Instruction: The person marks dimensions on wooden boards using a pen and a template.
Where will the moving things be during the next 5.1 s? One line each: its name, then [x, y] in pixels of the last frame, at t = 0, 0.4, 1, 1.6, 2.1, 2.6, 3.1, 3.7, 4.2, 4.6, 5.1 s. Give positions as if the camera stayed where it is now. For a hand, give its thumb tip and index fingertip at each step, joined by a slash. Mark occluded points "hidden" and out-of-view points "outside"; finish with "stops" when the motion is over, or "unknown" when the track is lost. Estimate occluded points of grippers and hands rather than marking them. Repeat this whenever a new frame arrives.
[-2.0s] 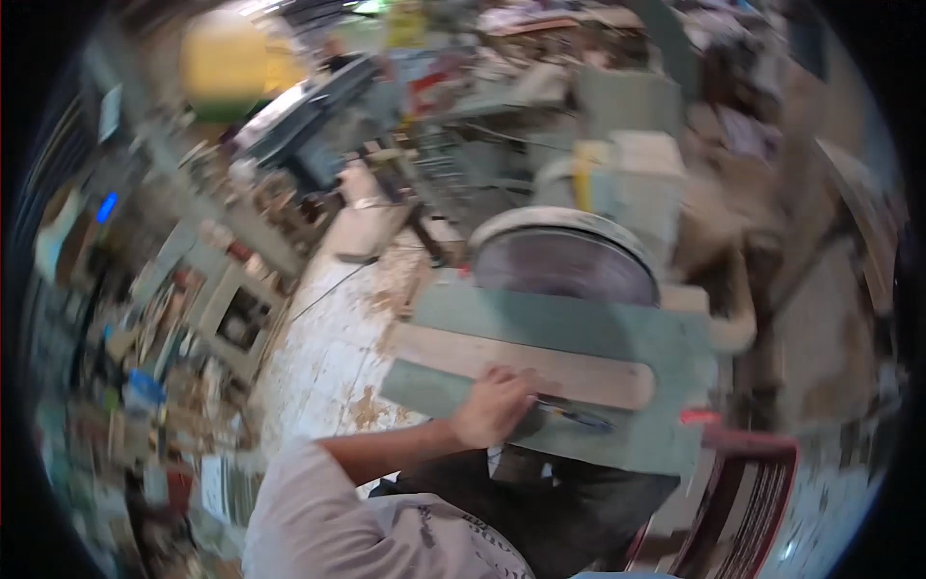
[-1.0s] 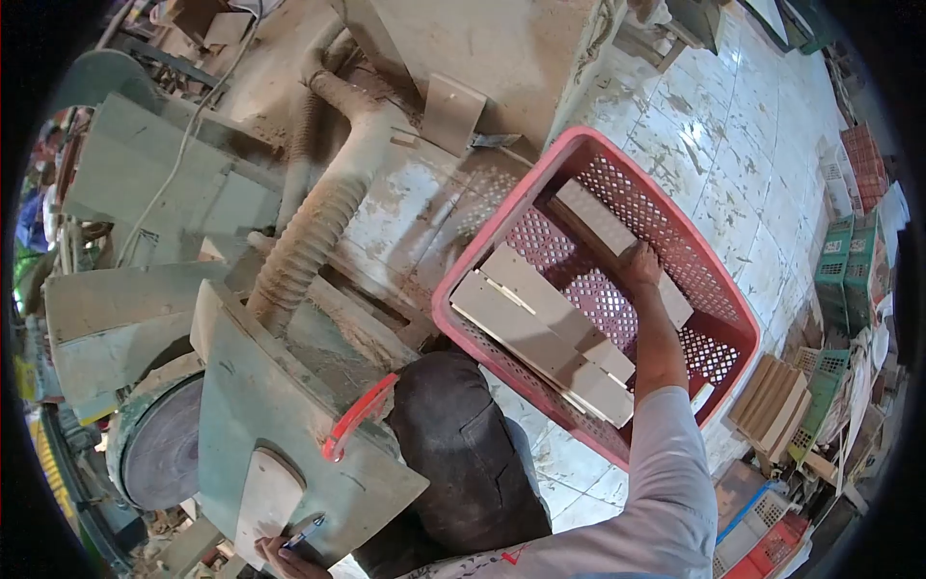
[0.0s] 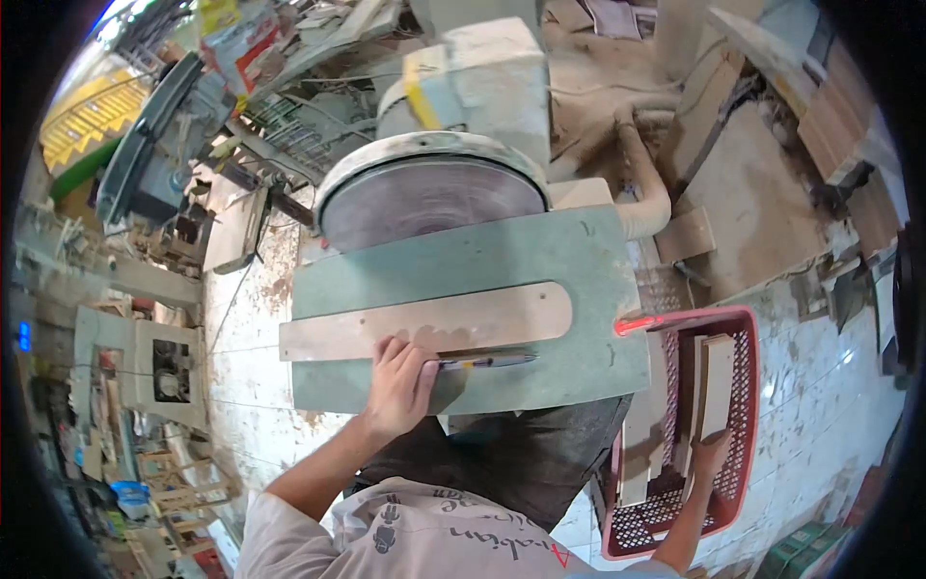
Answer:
wooden template with a rounded end: [427, 323] [427, 323] [427, 323] [427, 323] [427, 323] [427, 323] [429, 342] [344, 329] [330, 352] [386, 363] [401, 362]
rectangular wooden board: [718, 386] [733, 356] [371, 272] [386, 257] [316, 240] [557, 271] [562, 415] [547, 407] [393, 379] [387, 392] [387, 392]
stack of wooden boards: [705, 388] [716, 360] [409, 270] [429, 255] [457, 250] stops
blue pen: [485, 360] [440, 351] [423, 378] [415, 379] [399, 370] [278, 397] [359, 356] [256, 375] [255, 385] [307, 378] hidden
left hand: [432, 362]/[430, 362] [403, 346]/[403, 339] [390, 370]/[390, 350] [385, 372]/[385, 359] [371, 370]/[378, 360] [242, 341]/[259, 361] [380, 392]/[374, 337] [282, 401]/[265, 357] [285, 412]/[265, 360] [332, 412]/[323, 359] [359, 403]/[352, 354]
right hand: [696, 440]/[725, 428] [713, 447]/[756, 403] [442, 320]/[427, 246] [441, 306]/[442, 232] [365, 323]/[373, 219] [520, 429]/[554, 365] [613, 410]/[606, 389] [566, 423]/[560, 406] [394, 414]/[391, 402] [532, 409]/[527, 393] [549, 397]/[572, 370]

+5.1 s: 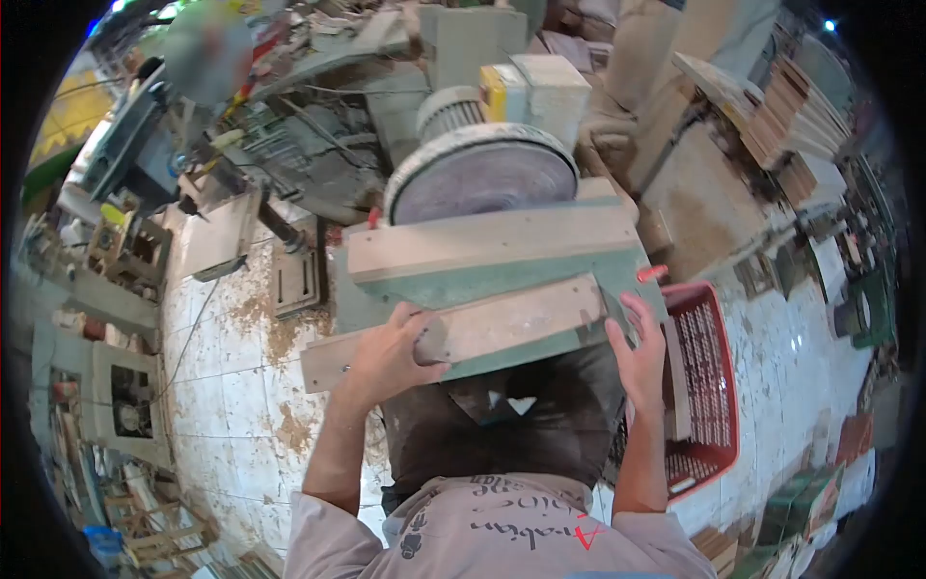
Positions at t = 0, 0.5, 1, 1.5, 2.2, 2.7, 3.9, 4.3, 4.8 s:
wooden template with a rounded end: [460, 331] [428, 319] [401, 315] [419, 327] [475, 322] [473, 321] [466, 330] [464, 330] [470, 318]
rectangular wooden board: [477, 343] [453, 347] [437, 342] [429, 363] [460, 353] [446, 343] stops
left hand: [443, 364]/[431, 317] [401, 365]/[379, 317] [368, 371]/[343, 319] [381, 383]/[358, 334] [436, 375]/[424, 320] [334, 357]/[319, 320] unknown
right hand: [618, 318]/[629, 297] [518, 349]/[553, 299] [452, 363]/[486, 310] [433, 442]/[415, 403] [573, 334]/[571, 283] [571, 342]/[577, 280] stops

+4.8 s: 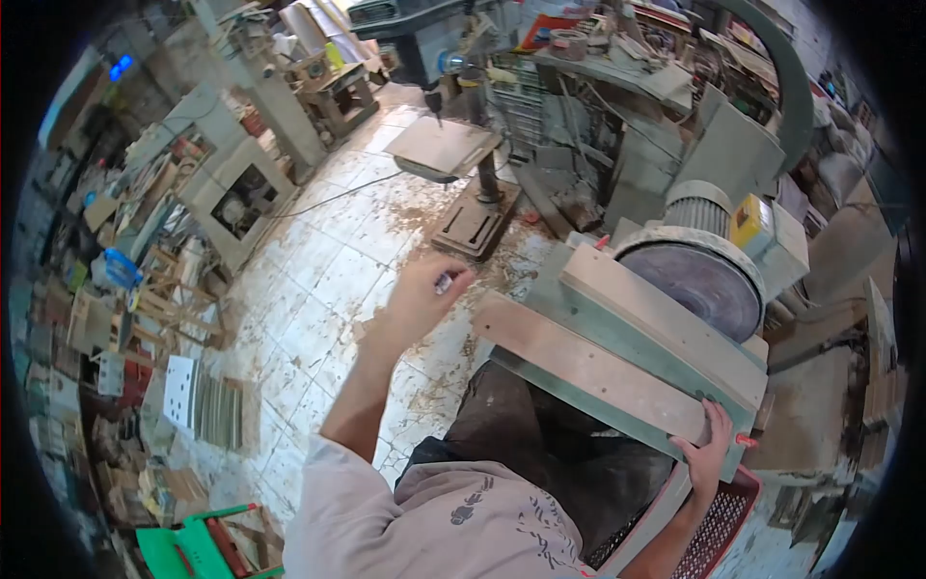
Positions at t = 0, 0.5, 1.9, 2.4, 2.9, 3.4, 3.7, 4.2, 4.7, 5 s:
wooden template with a rounded end: [596, 369] [590, 366] [592, 365] [596, 366] [612, 375] stops
rectangular wooden board: [593, 379] [585, 377] [587, 375] [590, 378] [605, 385] [610, 387] [608, 386] [606, 381] [609, 385] [611, 388]
blue pen: [444, 282] [455, 306] [480, 308] [482, 304] [445, 308] [442, 324] [440, 325] [444, 326] [495, 340] [452, 336]
left hand: [471, 277]/[465, 272] [471, 311]/[478, 303] [474, 327]/[481, 310] [475, 331]/[488, 306] [462, 337]/[472, 292] [475, 335]/[482, 301] [477, 329]/[483, 301] [487, 318]/[486, 302] [521, 349]/[523, 311] [535, 357]/[540, 329]
right hand: [671, 445]/[706, 404] [668, 445]/[702, 402] [686, 450]/[702, 410] [686, 448]/[702, 410] [693, 454]/[721, 418] [694, 451]/[714, 427] [693, 450]/[714, 427] [695, 450]/[716, 424] [693, 441]/[715, 418] [697, 437]/[715, 420]

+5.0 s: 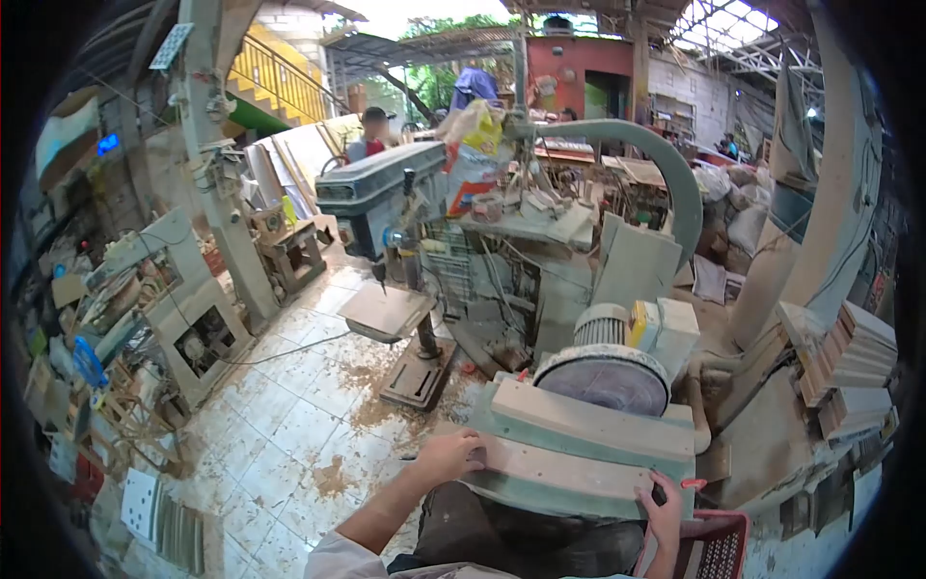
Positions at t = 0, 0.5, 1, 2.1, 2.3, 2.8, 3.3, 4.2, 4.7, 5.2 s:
wooden template with a rounded end: [550, 468] [544, 468] [542, 471] [568, 469] [571, 471] [570, 471] [566, 469] [563, 469] [547, 466] [531, 463]
rectangular wooden board: [548, 478] [542, 477] [541, 480] [562, 479] [565, 482] [564, 481] [560, 479] [560, 480] [545, 476] [529, 472]
blue pen: [411, 459] [416, 464] [418, 462] [419, 446] [416, 439] [476, 445] [480, 448] hidden hidden hidden
left hand: [480, 467]/[481, 446] [487, 474]/[479, 455] [486, 474]/[479, 455] [490, 471]/[482, 450] [483, 462]/[476, 448] [477, 447]/[475, 445] [479, 454]/[489, 449] [483, 471]/[493, 447] unknown
right hand: [640, 495]/[653, 477] [647, 484]/[653, 476] [649, 483]/[653, 476] [650, 483]/[656, 474] [649, 480]/[654, 478] [645, 479]/[652, 477] [622, 494]/[625, 470] [623, 506]/[628, 474] unknown

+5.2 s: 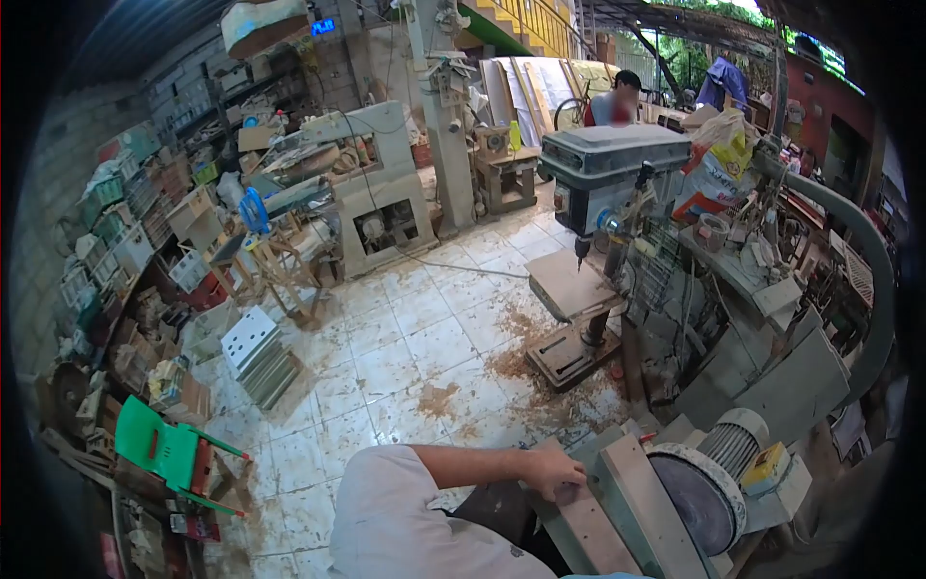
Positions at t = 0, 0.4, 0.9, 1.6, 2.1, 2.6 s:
blue pen: hidden [513, 440] [504, 424] [634, 549] outside outside
left hand: [550, 497]/[576, 485] [543, 486]/[569, 478] [535, 464]/[563, 458] [633, 557]/[637, 551] [610, 460]/[615, 448] [544, 437]/[544, 431]

